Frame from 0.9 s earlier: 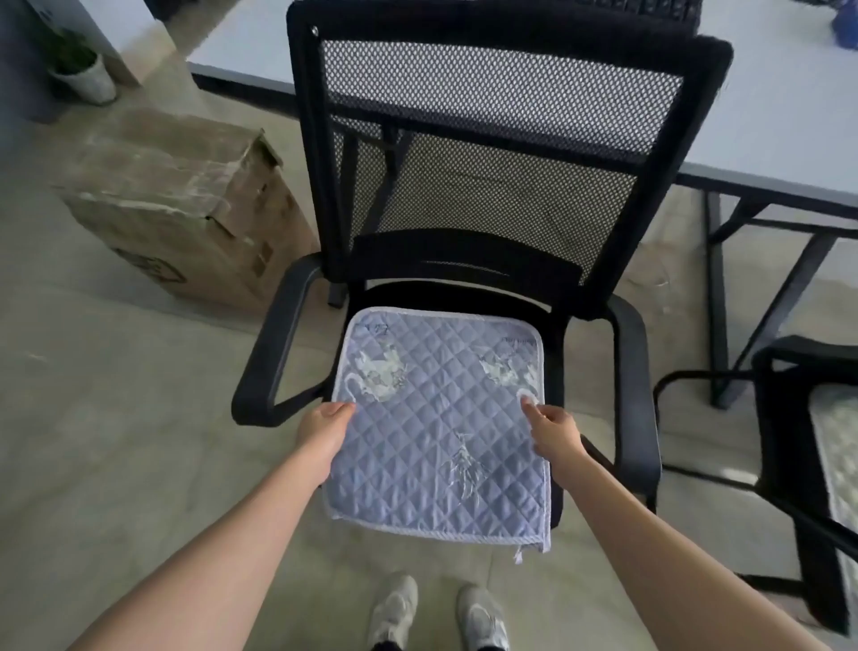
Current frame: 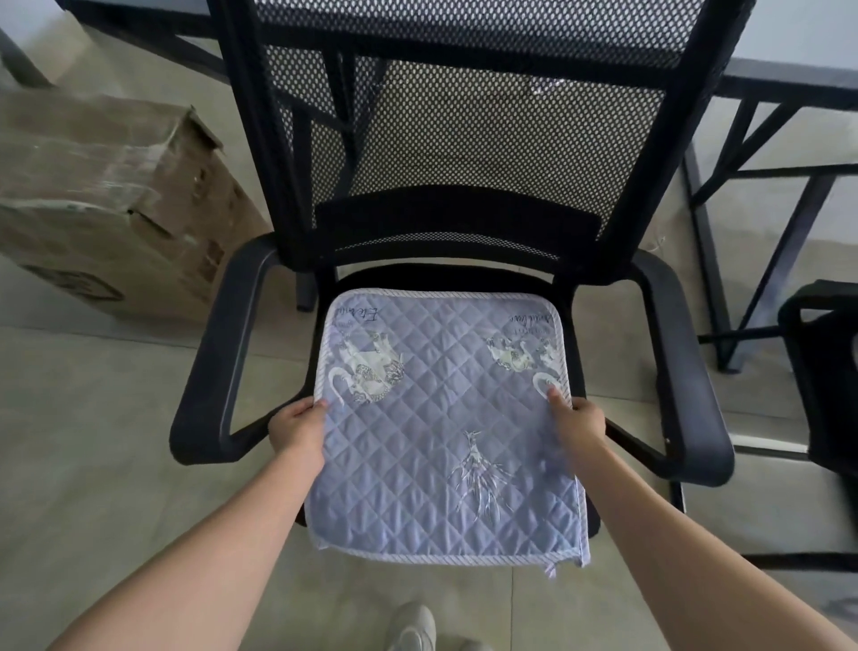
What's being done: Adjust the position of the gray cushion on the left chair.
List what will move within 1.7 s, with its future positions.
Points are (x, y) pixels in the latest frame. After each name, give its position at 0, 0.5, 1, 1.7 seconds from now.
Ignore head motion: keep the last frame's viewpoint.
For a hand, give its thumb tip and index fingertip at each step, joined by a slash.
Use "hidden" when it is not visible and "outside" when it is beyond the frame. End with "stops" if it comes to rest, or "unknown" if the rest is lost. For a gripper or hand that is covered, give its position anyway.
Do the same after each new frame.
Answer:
left hand: (326, 401)/(319, 400) (322, 395)/(311, 391) (377, 316)/(355, 285) (357, 415)/(323, 393)
right hand: (551, 384)/(557, 413) (556, 380)/(576, 387) (503, 332)/(519, 301) (521, 418)/(543, 382)

